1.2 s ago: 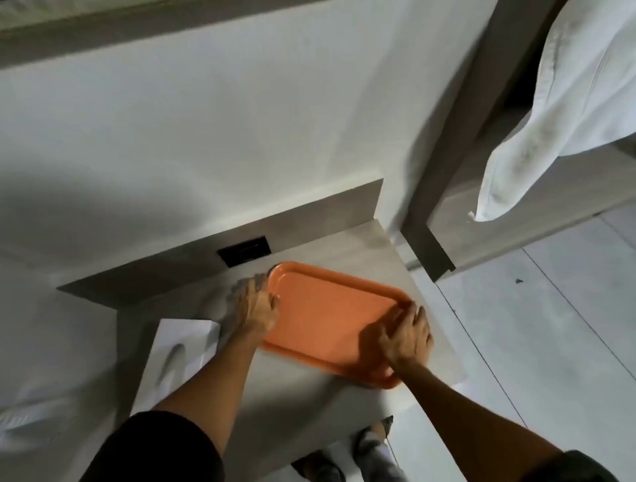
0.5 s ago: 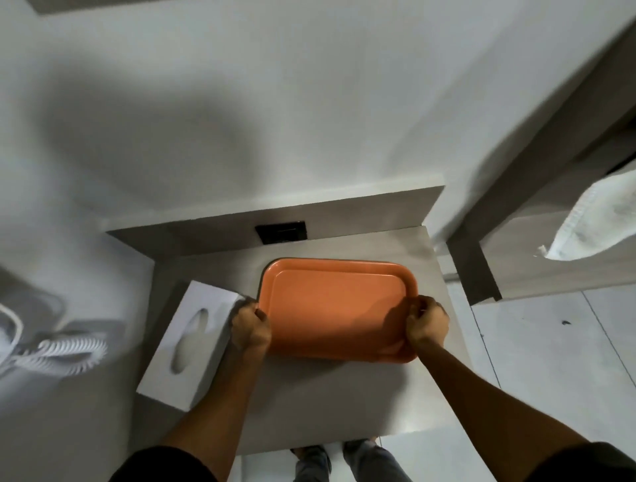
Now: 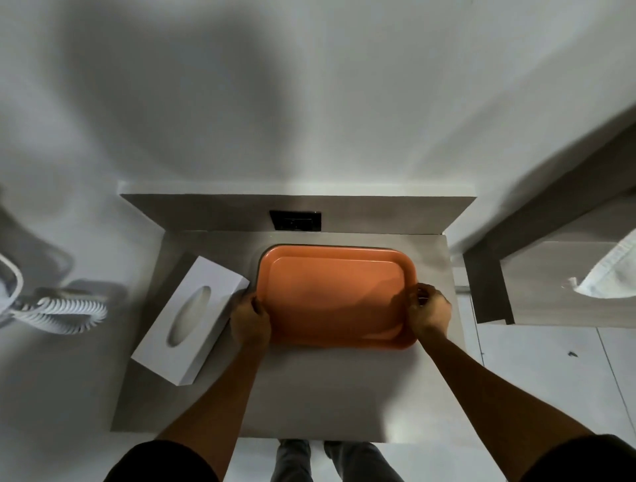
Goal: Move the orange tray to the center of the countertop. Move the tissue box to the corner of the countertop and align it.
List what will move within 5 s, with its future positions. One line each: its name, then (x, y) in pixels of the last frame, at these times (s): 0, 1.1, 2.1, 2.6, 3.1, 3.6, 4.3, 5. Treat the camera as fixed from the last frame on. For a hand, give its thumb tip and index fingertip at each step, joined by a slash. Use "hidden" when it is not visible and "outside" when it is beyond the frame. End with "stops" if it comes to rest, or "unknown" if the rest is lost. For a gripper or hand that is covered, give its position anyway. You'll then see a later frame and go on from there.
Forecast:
orange plastic tray: (336, 296) (337, 293) (333, 277) stops
white tissue box: (190, 319) (190, 319) (190, 319) (190, 319) (191, 311) (182, 302) (176, 269) (167, 268)
left hand: (256, 302)/(257, 299) (307, 373)/(301, 337) (289, 345)/(275, 308) (205, 335)/(172, 310) (208, 345)/(164, 310) (207, 325)/(155, 302) (207, 288)/(152, 273) (194, 315)/(163, 296)
right hand: (418, 293)/(417, 288) (359, 387)/(368, 347) (338, 363)/(345, 323) (238, 384)/(236, 345) (231, 383)/(234, 343) (231, 384)/(235, 342) (228, 381)/(235, 341) (188, 301)/(191, 269)

